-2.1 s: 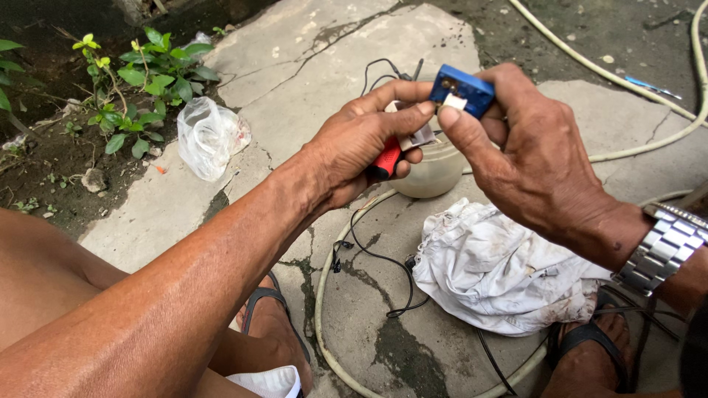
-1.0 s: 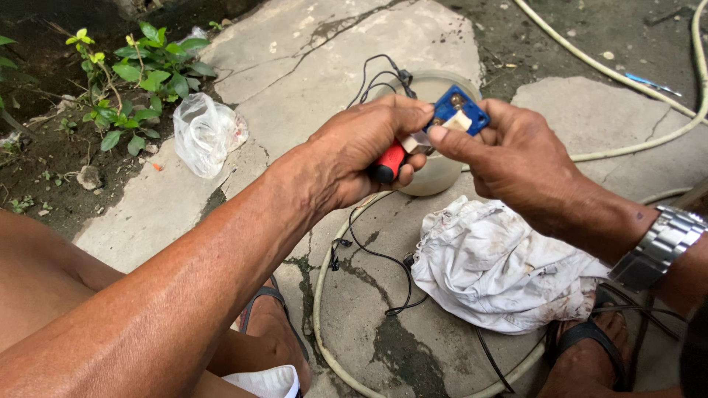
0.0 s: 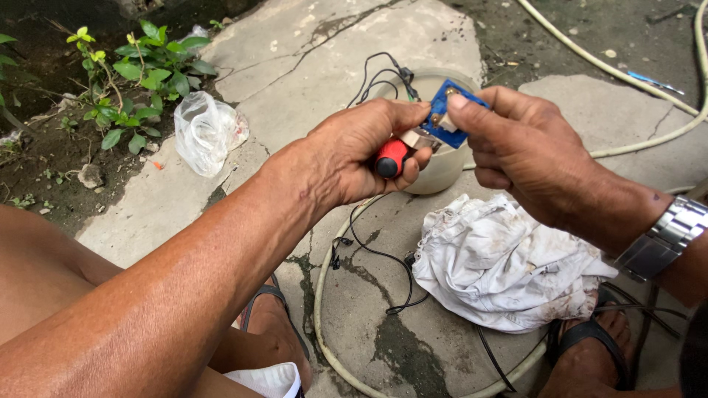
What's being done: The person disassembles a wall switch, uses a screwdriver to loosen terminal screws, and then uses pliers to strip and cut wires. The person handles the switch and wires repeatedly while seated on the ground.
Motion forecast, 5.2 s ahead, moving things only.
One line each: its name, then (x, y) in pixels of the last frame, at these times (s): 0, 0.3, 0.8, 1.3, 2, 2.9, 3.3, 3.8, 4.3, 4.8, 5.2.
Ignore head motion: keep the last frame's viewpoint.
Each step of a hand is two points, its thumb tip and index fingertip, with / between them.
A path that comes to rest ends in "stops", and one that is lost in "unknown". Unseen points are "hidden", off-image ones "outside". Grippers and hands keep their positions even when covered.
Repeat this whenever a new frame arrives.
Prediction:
blue wall switch base: (451, 113) (451, 110) (466, 105) (456, 125) (453, 135) (466, 127) (469, 120) (467, 119) (464, 111) (465, 111) (463, 119)
red-handled screwdriver: (391, 157) (393, 155) (395, 167) (399, 183) (395, 187) (396, 181) (401, 174) (402, 174) (398, 171) (397, 173) (391, 185)
white square switch cover: (419, 139) (420, 136) (418, 147) (420, 163) (423, 167) (432, 159) (435, 152) (436, 151) (431, 148) (431, 149) (427, 156)
left hand: (427, 103)/(432, 121) (418, 101)/(428, 121) (433, 120)/(435, 123) (436, 146)/(430, 147) (431, 157)/(430, 152) (430, 150)/(441, 138) (434, 140)/(448, 136) (438, 131)/(444, 135) (429, 124)/(437, 130) (437, 128)/(438, 133) (438, 134)/(437, 140)
right hand: (459, 105)/(456, 124) (487, 76)/(477, 115) (493, 87)/(485, 113) (485, 106)/(471, 141) (480, 117)/(472, 154) (494, 114)/(484, 137) (501, 109)/(490, 129) (499, 104)/(484, 127) (460, 116)/(470, 131) (462, 110)/(472, 129) (461, 116)/(469, 132)

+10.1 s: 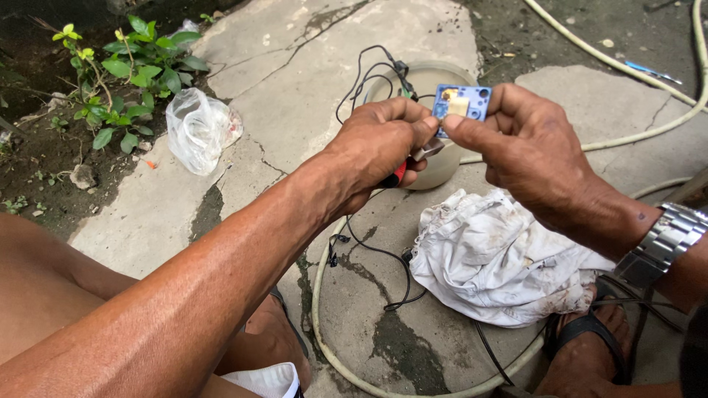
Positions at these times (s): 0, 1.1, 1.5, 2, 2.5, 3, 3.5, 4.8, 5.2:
right hand: (456, 125)/(461, 125) (517, 76)/(502, 120) (468, 100)/(464, 132) (453, 126)/(456, 133) (518, 87)/(485, 128) (507, 147)/(489, 144) (501, 124)/(481, 138) (489, 116)/(469, 125) (515, 67)/(489, 86)

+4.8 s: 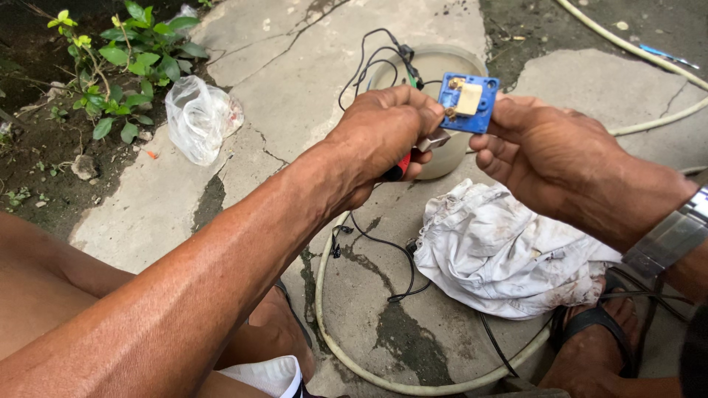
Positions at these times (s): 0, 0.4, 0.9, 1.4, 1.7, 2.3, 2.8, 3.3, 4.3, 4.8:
left hand: (437, 110)/(443, 124) (437, 114)/(443, 128) (431, 116)/(443, 124) (434, 112)/(444, 123) (436, 108)/(445, 121) (430, 104)/(442, 113) (423, 102)/(435, 121) (425, 105)/(437, 117) (425, 113)/(439, 122) (421, 113)/(431, 132)
right hand: (496, 105)/(475, 115) (523, 54)/(495, 74) (517, 57)/(491, 72) (519, 68)/(503, 81) (527, 47)/(515, 73) (526, 45)/(505, 68) (519, 52)/(499, 70) (511, 61)/(496, 77) (512, 96)/(482, 116) (471, 79)/(469, 116)

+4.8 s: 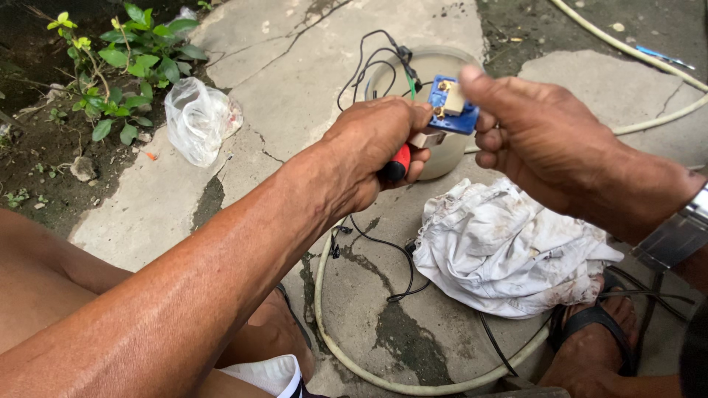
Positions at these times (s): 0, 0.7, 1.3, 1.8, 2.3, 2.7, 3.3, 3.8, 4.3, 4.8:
blue wall switch base: (454, 105) (457, 108) (477, 99) (449, 138) (429, 150) (426, 164) (417, 170) (416, 170) (421, 168) (414, 171)
red-handled screwdriver: (399, 161) (401, 168) (386, 177) (365, 201) (330, 213) (344, 247) (380, 226) (369, 204) (364, 199) (363, 199)
white square switch cover: (427, 138) (431, 146) (415, 154) (381, 177) (351, 226) (360, 246) (392, 217) (382, 215) (377, 212) (380, 217)
left hand: (419, 111)/(430, 130) (426, 119)/(437, 130) (413, 129)/(427, 135) (378, 157)/(378, 157) (344, 220)/(329, 203) (358, 246)/(349, 230) (388, 213)/(393, 213) (377, 219)/(364, 203) (376, 201)/(361, 200) (379, 198)/(357, 199)
right hand: (469, 76)/(467, 114) (485, 73)/(478, 110) (507, 69)/(504, 103) (470, 114)/(471, 137) (447, 133)/(450, 150) (442, 143)/(447, 164) (427, 153)/(431, 170) (423, 157)/(429, 175) (430, 146)/(426, 163) (425, 154)/(424, 168)

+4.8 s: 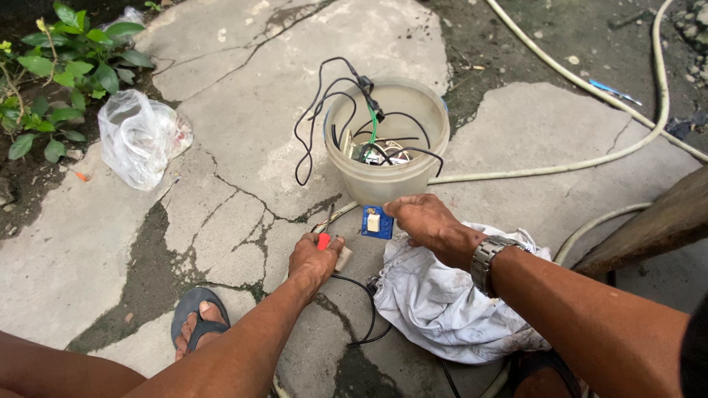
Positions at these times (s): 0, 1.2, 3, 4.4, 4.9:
blue wall switch base: (376, 222) (365, 226) (353, 200) (327, 150) (328, 173)
red-handled screwdriver: (323, 241) (338, 253) (329, 236) (297, 177) (296, 188)
white square switch cover: (342, 259) (353, 267) stops
long black wire: (321, 73) (327, 81) (328, 24) hidden hidden
left hand: (340, 241)/(317, 239) (350, 225)/(354, 239) (337, 204)/(346, 220) (307, 160)/(325, 179) (312, 182)/(329, 197)
right hand: (387, 207)/(387, 217) (450, 146)/(436, 167) outside unknown

